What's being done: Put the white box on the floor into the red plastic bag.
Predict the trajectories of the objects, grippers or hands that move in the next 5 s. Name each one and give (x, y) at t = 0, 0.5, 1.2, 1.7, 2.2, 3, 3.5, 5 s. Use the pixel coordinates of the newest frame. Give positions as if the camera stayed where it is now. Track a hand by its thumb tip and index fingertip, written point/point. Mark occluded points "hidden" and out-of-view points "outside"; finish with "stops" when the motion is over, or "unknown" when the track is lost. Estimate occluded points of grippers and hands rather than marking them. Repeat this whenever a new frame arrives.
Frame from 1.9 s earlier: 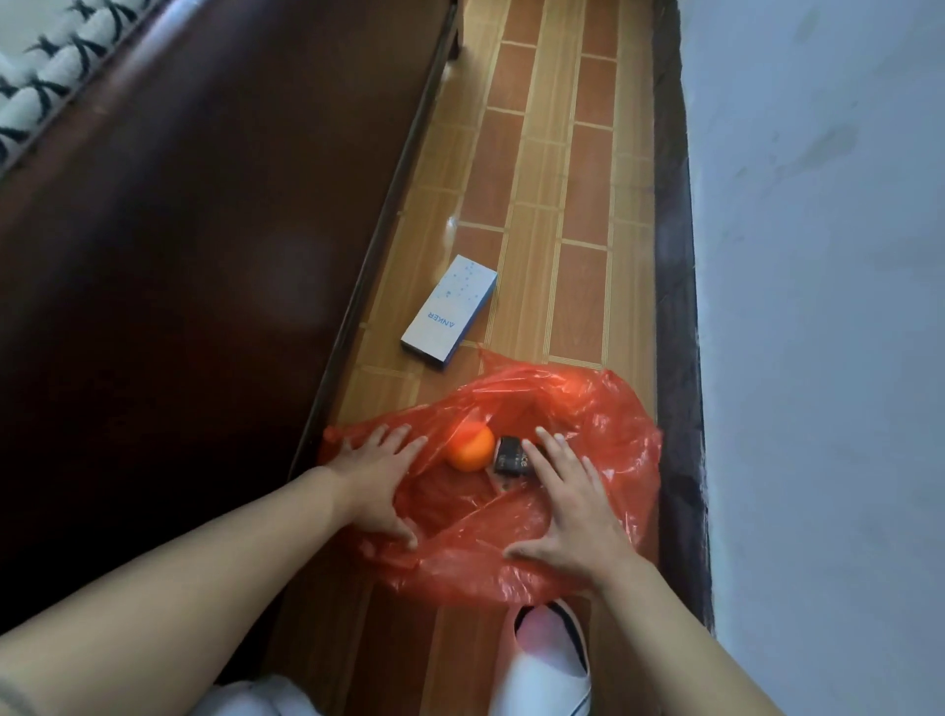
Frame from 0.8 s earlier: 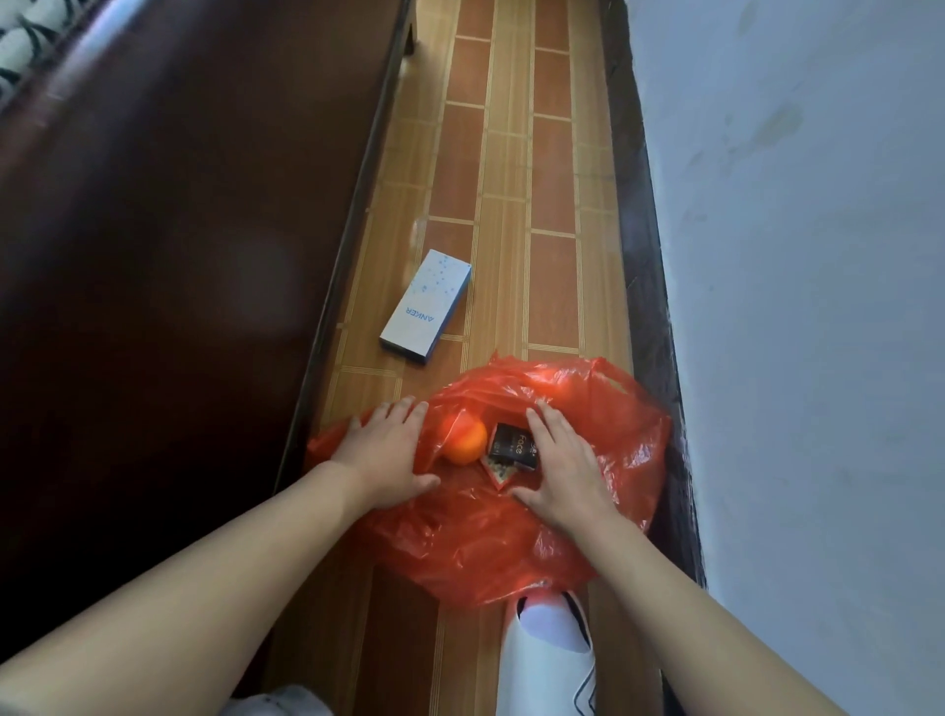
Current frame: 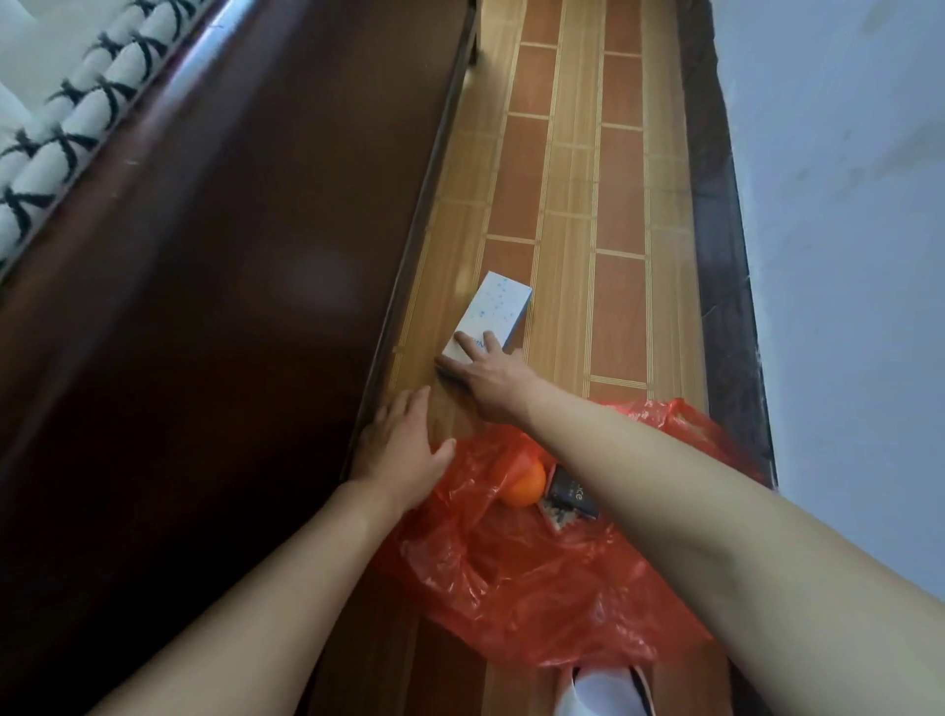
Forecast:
red plastic bag: (554, 539) (554, 539) (558, 537) (562, 555) (565, 549) (560, 553) (551, 551) (592, 531)
white Anker box: (487, 320) (513, 323) (542, 368) (611, 524) (574, 561) (514, 537) (522, 539) (571, 514)
left hand: (453, 433)/(423, 382) (493, 470)/(460, 416) (451, 480)/(444, 463) (477, 495)/(441, 475) (425, 468)/(426, 483) (428, 449)/(426, 467) (458, 449)/(457, 441) (510, 444)/(512, 442)
right hand: (473, 382)/(440, 353) (506, 380)/(543, 340) (572, 434)/(599, 365) (663, 582)/(665, 488) (647, 576)/(607, 496) (575, 539)/(568, 531) (633, 482)/(631, 451) (700, 456)/(671, 413)

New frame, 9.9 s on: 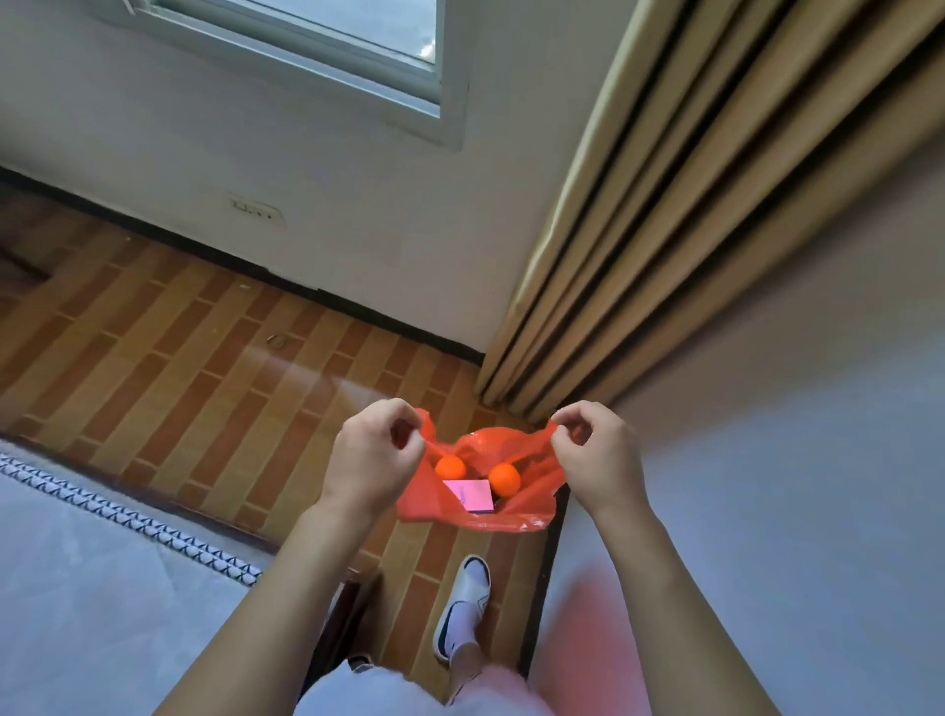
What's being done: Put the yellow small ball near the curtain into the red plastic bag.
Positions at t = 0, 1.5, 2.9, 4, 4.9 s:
red plastic bag: (483, 477) (452, 463) (447, 477) (462, 478) (458, 485)
white Anker box: (467, 496) (444, 468) hidden hidden (447, 488)
left hand: (411, 437)/(418, 432) (423, 447)/(429, 443) (424, 468)/(436, 456) (438, 458)/(448, 434) (415, 464)/(434, 448)
right hand: (565, 430)/(554, 425) (487, 448)/(479, 438) (453, 493)/(445, 469) (453, 507)/(450, 473) (430, 514)/(428, 485)

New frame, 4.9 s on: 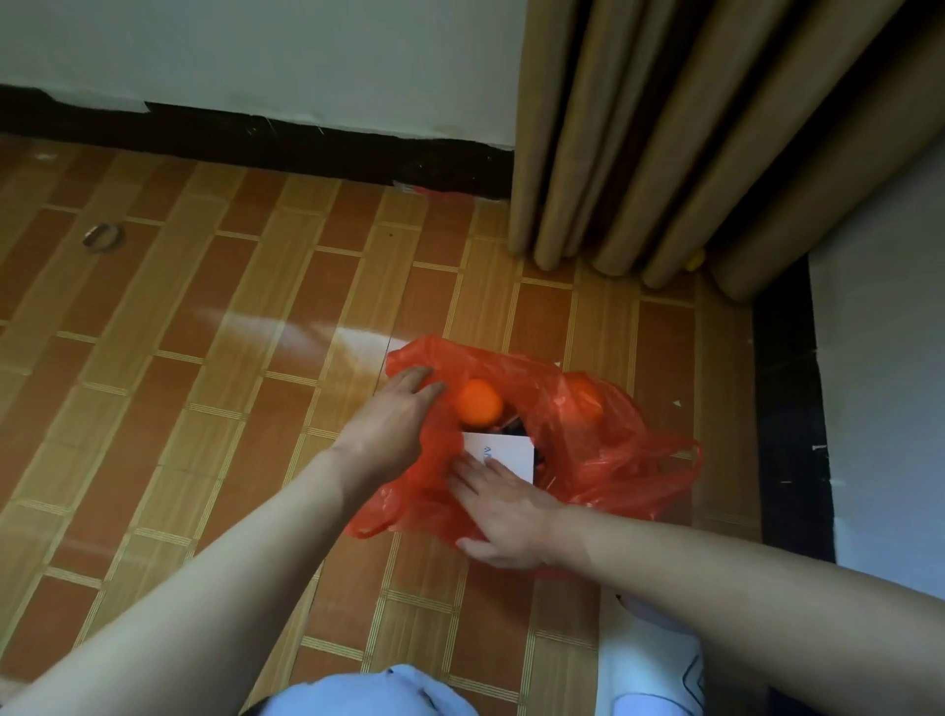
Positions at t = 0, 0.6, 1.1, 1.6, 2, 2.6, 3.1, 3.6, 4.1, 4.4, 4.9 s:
red plastic bag: (517, 450) (522, 467) (524, 460) (533, 461) (531, 467) (525, 474) stops
small yellow ball: (695, 260) (695, 260) (695, 260) (695, 260) (695, 260) (695, 260) (695, 260) (695, 260) (689, 265) (680, 281) (665, 310)
left hand: (393, 419)/(439, 372) (452, 471)/(454, 421) (433, 465)/(448, 406) (457, 456)/(466, 402) (478, 465)/(474, 409) (531, 349)/(522, 302) (593, 361)/(582, 307) (583, 360)/(565, 328) (562, 371)/(555, 328) stops
right hand: (458, 538)/(443, 465) (483, 546)/(461, 497) (610, 401)/(566, 359) (532, 510)/(518, 441) (548, 545)/(530, 479) (660, 317)/(664, 281) (674, 306)/(692, 244) (677, 313)/(686, 285) (681, 294)/(696, 237) (662, 289)/(674, 240) (672, 361)/(668, 359)

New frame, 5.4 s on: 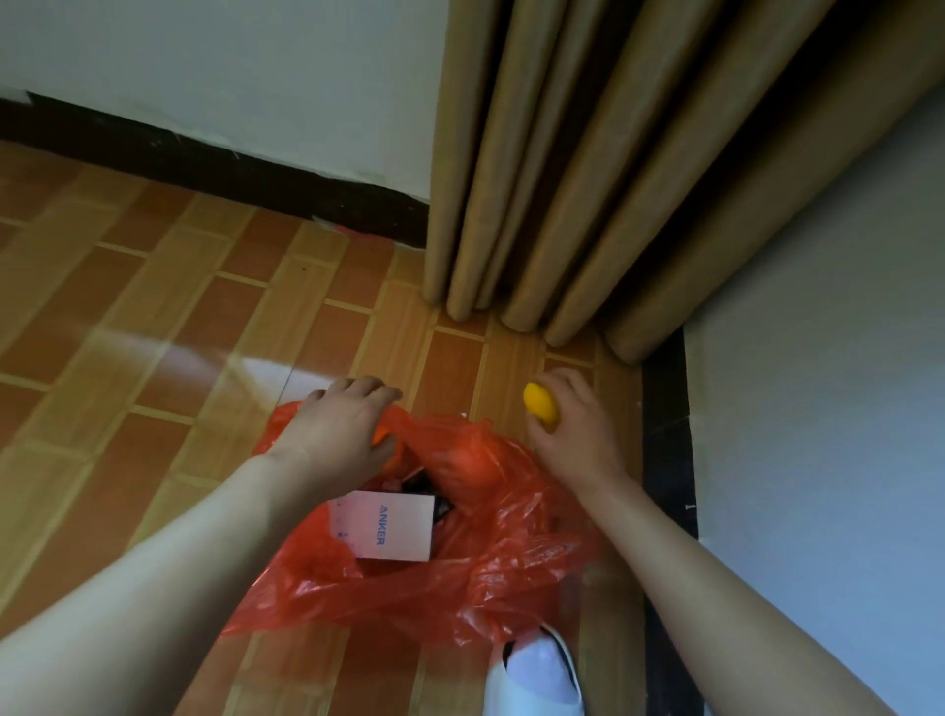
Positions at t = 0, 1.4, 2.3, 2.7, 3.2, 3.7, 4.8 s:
red plastic bag: (421, 528) (396, 525) (403, 508) (403, 477) (451, 484) hidden hidden
white Anker box: (380, 526) (380, 526) (380, 526) (383, 517) (366, 489) hidden hidden
small yellow ball: (540, 403) (456, 540) (456, 540) (460, 527) (469, 491) hidden hidden
left hand: (398, 430)/(400, 384) (303, 510)/(288, 430) (309, 452)/(295, 446) (336, 383)/(321, 362) (226, 425)/(202, 380) unknown
right hand: (531, 416)/(533, 379) (480, 500)/(492, 448) (509, 481)/(505, 485) (490, 402)/(491, 406) (577, 362)/(588, 370) unknown

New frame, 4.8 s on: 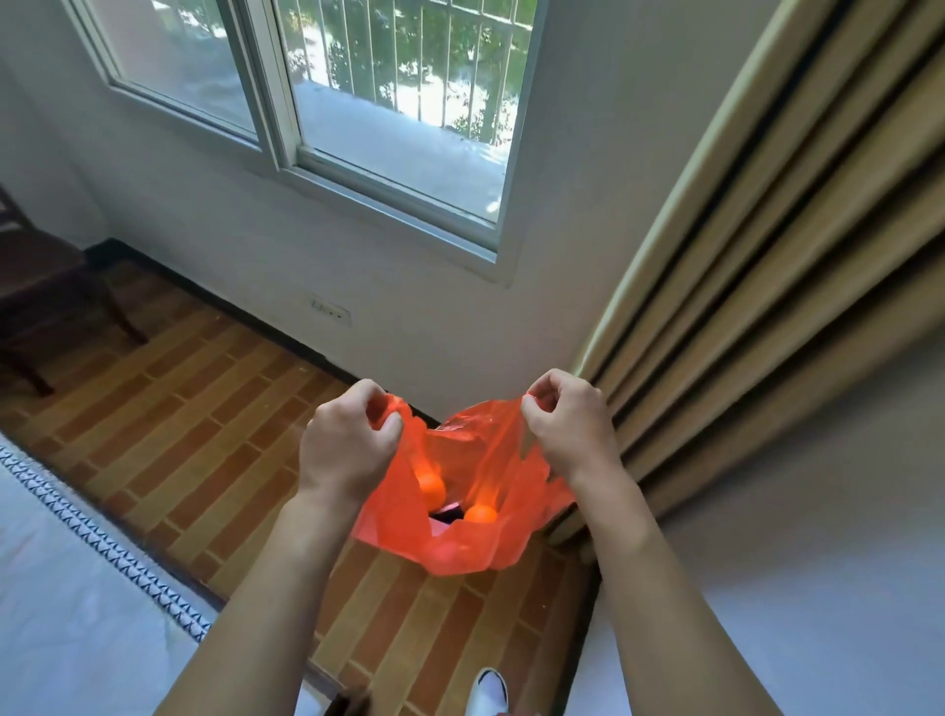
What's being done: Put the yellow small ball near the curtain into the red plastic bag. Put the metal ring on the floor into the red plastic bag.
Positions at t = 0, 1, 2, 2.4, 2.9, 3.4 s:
red plastic bag: (458, 490) (389, 321) (263, 262) (219, 263) (130, 293) (101, 317)
white Anker box: (442, 517) hidden (257, 285) (229, 295) (136, 322) (94, 334)
left hand: (396, 408)/(387, 409) (329, 256)/(323, 259) (158, 236)/(158, 235) (92, 254)/(92, 254) outside (15, 344)/(11, 338)
right hand: (527, 396)/(530, 406) (426, 249)/(429, 254) (280, 196)/(282, 196) (230, 200)/(231, 203) (153, 229)/(153, 229) (148, 278)/(150, 277)

